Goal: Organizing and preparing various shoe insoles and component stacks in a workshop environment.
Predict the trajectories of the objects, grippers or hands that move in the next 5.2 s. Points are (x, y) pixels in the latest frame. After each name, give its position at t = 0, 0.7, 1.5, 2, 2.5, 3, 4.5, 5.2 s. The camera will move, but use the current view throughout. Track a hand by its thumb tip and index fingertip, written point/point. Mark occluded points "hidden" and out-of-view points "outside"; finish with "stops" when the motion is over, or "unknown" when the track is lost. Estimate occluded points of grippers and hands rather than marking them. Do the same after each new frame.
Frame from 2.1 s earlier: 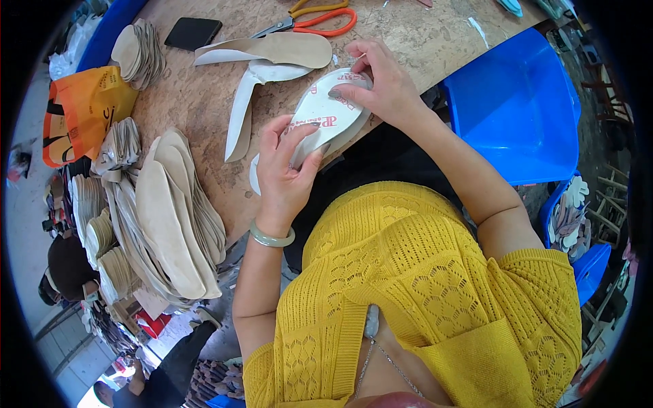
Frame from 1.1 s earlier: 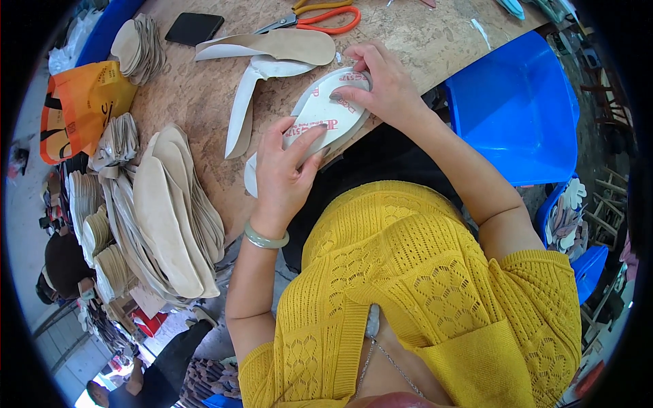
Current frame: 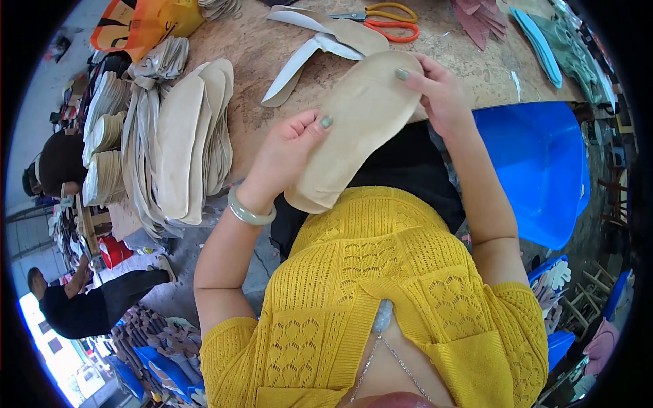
beige insole cover with white underside: (354, 128) (332, 125) (336, 125) (335, 123) (311, 87) (314, 78) (290, 64) (301, 67)
left hand: (327, 123)/(339, 122) (311, 76)/(317, 89) (309, 78)/(307, 96) (308, 48)/(325, 66) (261, 28)/(278, 34) (271, 18)/(284, 20) (325, 104)/(326, 96) (330, 117)/(330, 110)
right hand: (402, 76)/(396, 60) (365, 55)/(358, 45) (354, 33)/(340, 37) (345, 23)/(331, 32) (331, 135)/(322, 137) (342, 141)/(337, 142) (356, 109)/(366, 121) (351, 120)/(350, 112)

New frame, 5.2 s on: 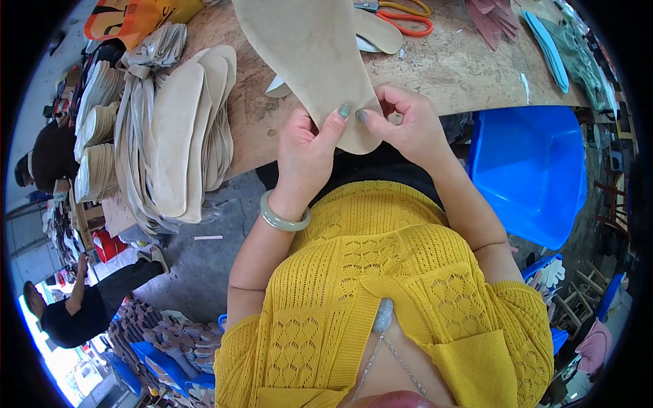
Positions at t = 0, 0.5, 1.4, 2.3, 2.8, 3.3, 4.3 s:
blue insole with white printed backing: hidden hidden (256, 122) (239, 120) (198, 136) (245, 70) (269, 89)
beige insole cover with white underside: (314, 56) (280, 88) (315, 43) (309, 55) (386, 3) (344, 64) hidden
bunch of curled beige and white insole covers: (374, 34) (374, 34) (374, 34) (274, 29) outside (337, 56) (330, 29)
folded beige and white scrap: hidden hidden outside (303, 17) outside (331, 43) hidden
left hand: (343, 111)/(342, 103) (319, 131)/(328, 104) (249, 162)/(288, 136) (257, 159)/(280, 127) (244, 162)/(244, 131) (281, 104)/(284, 81) (312, 130)/(311, 104)
right hand: (363, 115)/(362, 105) (349, 148)/(350, 143) outside (327, 65)/(315, 0) outside (366, 51)/(352, 31) (302, 48)/(309, 44)

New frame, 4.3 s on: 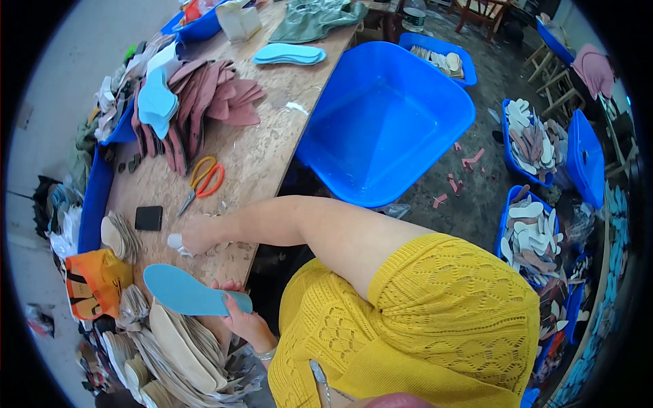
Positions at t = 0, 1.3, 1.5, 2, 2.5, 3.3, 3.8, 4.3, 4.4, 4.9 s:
blue insole with white printed backing: (194, 293) (208, 364) (213, 363) (223, 293) (178, 249) (154, 100) stops
bunch of curled beige and white insole covers: (181, 243) (284, 291) hidden hidden hidden hidden hidden hidden hidden hidden
left hand: (224, 295)/(215, 282) (235, 357)/(224, 346) (242, 359)/(232, 346) (248, 318)/(249, 302) (221, 299)/(215, 283) (233, 279)/(228, 272) (232, 278)/(227, 270) (230, 277)/(227, 271) (231, 278)/(227, 270) (163, 359)/(155, 353)
right hand: (194, 251)/(196, 244) (284, 292)/(281, 287) (286, 273)/(268, 272) (278, 284)/(260, 283) (229, 259)/(227, 262) (196, 121)/(196, 131) (171, 95)/(174, 115) (170, 108)/(186, 121) (168, 109)/(183, 122) (197, 307)/(204, 306)

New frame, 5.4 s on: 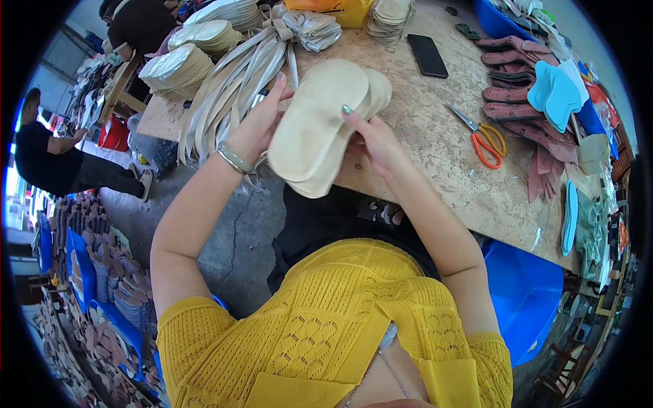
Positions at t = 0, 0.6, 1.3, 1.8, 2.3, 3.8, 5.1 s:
loose stack of beige insole covers: (323, 122) (365, 120) (361, 119) (360, 116) (381, 118) (415, 93) (418, 130)
left hand: (290, 81)/(314, 96) (302, 103)/(304, 106) (306, 103)/(302, 94) (308, 89)/(309, 86) (357, 73)/(355, 85) (410, 102)/(410, 91) (390, 126)/(410, 130)
right hand: (345, 109)/(341, 110) (386, 109)/(379, 104) (388, 116)/(389, 106) (390, 115)/(393, 101) (410, 117)/(410, 104) (408, 132)/(414, 99) (453, 165)/(481, 120)

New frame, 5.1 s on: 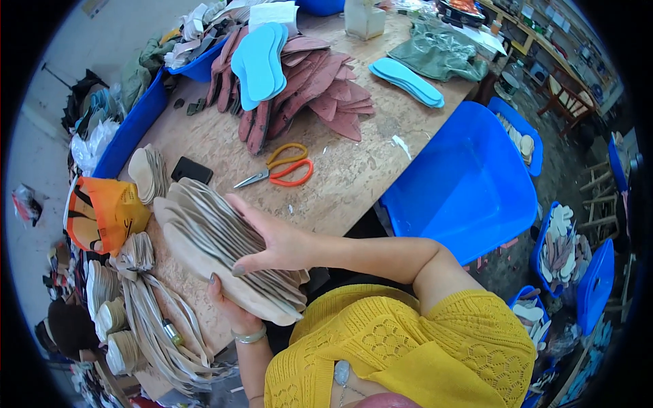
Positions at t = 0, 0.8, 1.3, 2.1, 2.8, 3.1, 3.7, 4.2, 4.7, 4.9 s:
loose stack of beige insole covers: (227, 250) (222, 248) (202, 246) (180, 281) (212, 249) (215, 248) (178, 269) (185, 327) (210, 385) outside
left hand: (210, 278)/(227, 251) (210, 272)/(225, 245) (230, 304)/(161, 270) (228, 311)/(144, 283) (229, 303)/(171, 276) (237, 295)/(181, 271) (195, 300)/(184, 277) (197, 353)/(203, 320) (221, 405)/(210, 370) outside/(190, 395)
right hand: (237, 274)/(229, 199) (246, 274)/(235, 210) (243, 281)/(228, 265) (206, 313)/(177, 211) (258, 278)/(237, 268) (249, 283)/(236, 269) (231, 296)/(210, 252) (196, 283)/(188, 276) (123, 340)/(121, 339) (111, 350)/(108, 351)

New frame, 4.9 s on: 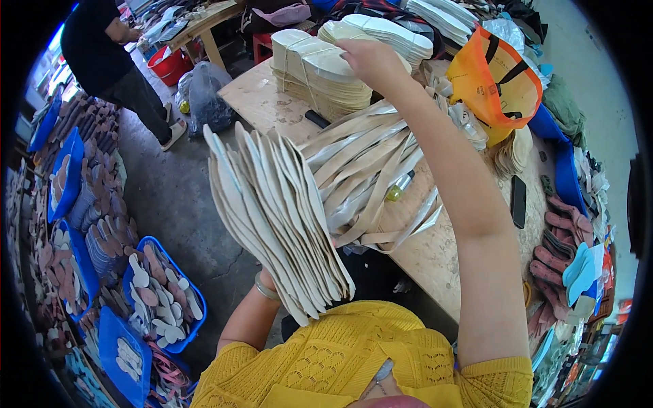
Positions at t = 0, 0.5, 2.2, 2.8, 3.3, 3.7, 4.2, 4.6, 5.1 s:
loose stack of beige insole covers: (281, 219) (254, 120) (308, 14) (303, 8) (303, 8) outside outside (481, 164) (497, 203)
thin beige tie string: (306, 69) (310, 54) (439, 115) (449, 87) (476, 124) (498, 167) (513, 205) (513, 210) (506, 224)
left hand: (272, 223)/(306, 201) (210, 135)/(255, 104) (303, 0)/(309, 1) outside outside outside outside (466, 160)/(477, 158) (493, 207)/(492, 204)
right hand: (344, 53)/(336, 43) (329, 52)/(317, 44) (465, 135)/(464, 129) (482, 65)/(482, 63) (505, 129)/(504, 125) (510, 206)/(505, 206) (516, 204)/(512, 202) (518, 200)/(512, 197) (509, 216)/(506, 214)

